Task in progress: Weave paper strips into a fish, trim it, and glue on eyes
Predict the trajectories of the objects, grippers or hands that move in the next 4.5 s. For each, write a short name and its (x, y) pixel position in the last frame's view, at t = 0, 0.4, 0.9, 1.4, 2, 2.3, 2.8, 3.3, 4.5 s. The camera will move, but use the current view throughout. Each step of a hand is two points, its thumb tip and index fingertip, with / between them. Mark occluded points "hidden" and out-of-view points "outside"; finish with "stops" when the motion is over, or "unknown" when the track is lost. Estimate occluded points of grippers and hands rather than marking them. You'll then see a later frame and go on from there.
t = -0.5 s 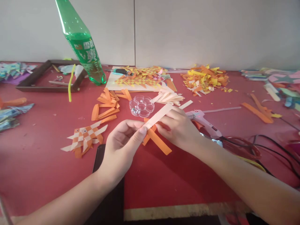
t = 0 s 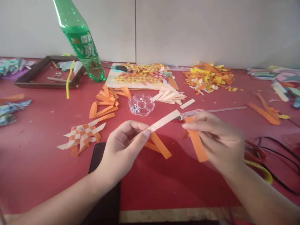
cream paper strip: (150, 130) (156, 137) (156, 138) (159, 140) (157, 137) (157, 136) (159, 137) (158, 138) (163, 145)
folded orange paper strip: (161, 146) (161, 150) (161, 153) (163, 155) (165, 149) (165, 148) (166, 149) (165, 151) (166, 162)
folded orange paper strip: (197, 141) (200, 143) (198, 150) (173, 146) (172, 129) (169, 130) (165, 136) (164, 139) (167, 158)
left hand: (149, 130)/(149, 134) (152, 140)/(153, 141) (153, 140)/(153, 141) (155, 142)/(156, 142) (156, 138)/(155, 139) (156, 137)/(154, 139) (156, 139)/(156, 139) (157, 139)/(156, 140) (161, 147)/(162, 147)
right hand: (193, 125)/(180, 127) (199, 131)/(187, 132) (195, 136)/(184, 142) (185, 145)/(171, 149) (171, 136)/(175, 131) (172, 134)/(173, 132) (168, 138)/(170, 138) (169, 142)/(168, 140) (167, 143)/(166, 147)

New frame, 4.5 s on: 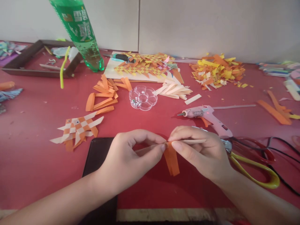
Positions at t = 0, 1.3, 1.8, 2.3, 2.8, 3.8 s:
cream paper strip: (166, 143) (169, 145) (163, 135) (160, 134) (158, 133) (159, 132)
folded orange paper strip: (170, 161) (175, 170) (167, 153) (168, 152) (169, 151) (166, 148)
folded orange paper strip: (174, 159) (183, 170) (172, 150) (171, 149) (171, 147) (168, 145)
left hand: (164, 145)/(166, 145) (167, 147)/(168, 148) (162, 133)/(158, 139) (162, 134)/(161, 144) (161, 132)/(161, 142) (163, 133)/(162, 136)
right hand: (172, 141)/(170, 146) (170, 145)/(171, 151) (169, 142)/(167, 147) (168, 141)/(170, 151) (169, 137)/(174, 151) (169, 139)/(173, 148)

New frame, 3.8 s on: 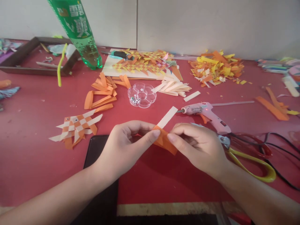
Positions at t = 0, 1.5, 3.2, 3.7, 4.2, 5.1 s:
pink hot glue gun: (206, 111) (202, 110) (233, 98) (203, 129) (184, 125) (181, 124)
cream paper strip: (158, 128) (146, 129) (149, 128) stops
folded orange paper strip: (165, 144) (158, 133) (162, 126) stops
folded orange paper strip: (167, 141) (157, 127) (159, 121) stops
left hand: (162, 129)/(161, 132) (143, 138)/(147, 131) (142, 152)/(151, 135) (139, 150)/(150, 134) (135, 149)/(152, 133) (130, 148)/(150, 134)
right hand: (168, 135)/(172, 144) (208, 119)/(208, 117) (212, 113)/(226, 121) (207, 133)/(200, 136) (196, 126)/(191, 133) (194, 123)/(197, 130)

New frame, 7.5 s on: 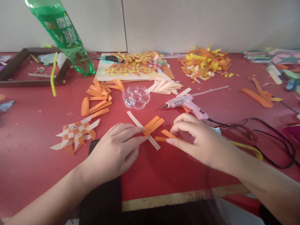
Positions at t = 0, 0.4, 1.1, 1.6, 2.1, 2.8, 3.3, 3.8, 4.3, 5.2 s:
cream paper strip: (143, 131) (139, 125) (139, 125) (139, 125) (142, 131) stops
folded orange paper strip: (155, 127) (155, 126) (155, 126) (155, 126) (149, 128) (148, 129) (149, 129) (148, 129) (149, 129) (155, 125)
folded orange paper strip: (168, 136) (161, 131) (153, 141) (148, 143) (147, 135) (145, 136) (146, 135) (146, 134) (147, 135) (151, 132)
left hand: (136, 144)/(147, 138) (146, 147)/(143, 131) (144, 145)/(144, 139) (142, 141)/(142, 132) (136, 145)/(145, 138) (134, 145)/(145, 138) (135, 145)/(147, 137) (137, 149)/(149, 139) (138, 150)/(149, 140) (138, 151)/(151, 136)
right hand: (168, 137)/(173, 136) (157, 136)/(161, 133) (158, 147)/(157, 148) (160, 145)/(153, 145) (157, 135)/(150, 138) (156, 134)/(149, 138) (156, 135)/(150, 138) (155, 138)/(150, 140) (157, 136)/(148, 139) (163, 138)/(154, 141)

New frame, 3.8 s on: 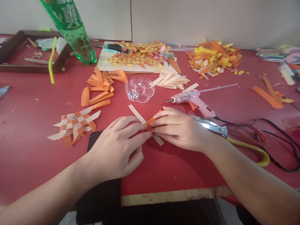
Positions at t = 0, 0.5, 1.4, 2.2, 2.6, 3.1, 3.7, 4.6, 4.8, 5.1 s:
cream paper strip: (146, 125) (146, 125) (146, 124) (145, 128) (159, 136) (155, 136) (154, 136) (154, 138) (154, 137) (159, 125)
folded orange paper strip: (152, 124) (152, 124) (159, 120) (157, 121) (158, 126) (176, 133) (170, 127) (166, 127) (167, 126) (167, 139)
folded orange paper strip: (150, 121) (151, 120) (155, 117) (154, 118) (154, 122) (174, 126) (170, 122) (166, 123) (166, 122) (169, 135)
folded orange paper strip: (150, 129) (151, 129) (155, 127) (159, 127) (160, 130) (176, 142) (170, 132) (167, 132) (167, 131) (164, 144)
cream paper strip: hidden hidden hidden hidden hidden hidden hidden (163, 78) (167, 75) (209, 134)
left hand: (139, 144)/(152, 134) (140, 145)/(152, 136) (140, 147)/(154, 132) (142, 147)/(155, 133) (146, 136)/(154, 131) (161, 126)/(154, 116) (148, 136)/(159, 134) (141, 135)/(156, 130) (154, 131)/(150, 126) (153, 134)/(154, 128)
right hand: (159, 134)/(153, 136) (161, 132)/(152, 134) (167, 134)/(157, 137) (158, 146)/(165, 141) (162, 140)/(167, 141) (178, 119)/(174, 110) (174, 93)/(169, 97) (174, 76)/(168, 79) (175, 71)/(172, 73) (181, 119)/(178, 111)

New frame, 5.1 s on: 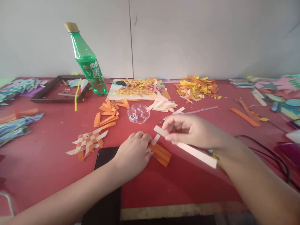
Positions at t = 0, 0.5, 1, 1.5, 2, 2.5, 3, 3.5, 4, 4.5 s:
cream paper strip: (154, 142) (148, 148) (153, 147) (153, 139) (156, 139) (159, 142) (162, 147) (159, 141) (160, 143) (162, 140)
folded orange paper strip: (161, 155) (156, 159) (156, 156) (160, 158) (161, 157) (163, 158) (165, 162) (166, 160) (165, 160) (167, 161)
folded orange paper strip: (164, 151) (159, 156) (160, 154) (163, 150) (165, 151) (168, 155) (170, 162) (170, 158) (168, 159) (171, 160)
folded orange paper strip: (159, 159) (153, 162) (151, 161) (156, 161) (159, 160) (159, 160) (160, 165) (161, 162) (153, 155) (152, 142)
cream paper strip: (185, 147) (170, 142) (171, 142) (158, 130) (159, 131) stops
left hand: (149, 150)/(150, 145) (141, 147)/(147, 145) (153, 152)/(151, 147) (156, 140)/(154, 139) (155, 141)/(154, 136) (156, 147)/(161, 143) (158, 147)/(162, 146) (157, 140)/(157, 141) (158, 142)/(158, 140) (162, 147)/(161, 140)
right hand: (166, 136)/(164, 131) (167, 140)/(167, 133) (163, 150)/(160, 135) (162, 148)/(160, 133) (160, 146)/(163, 150) (160, 146)/(160, 147) (167, 150)/(172, 155) (165, 144)/(161, 147) (159, 145)/(162, 146) (161, 143)/(160, 146)

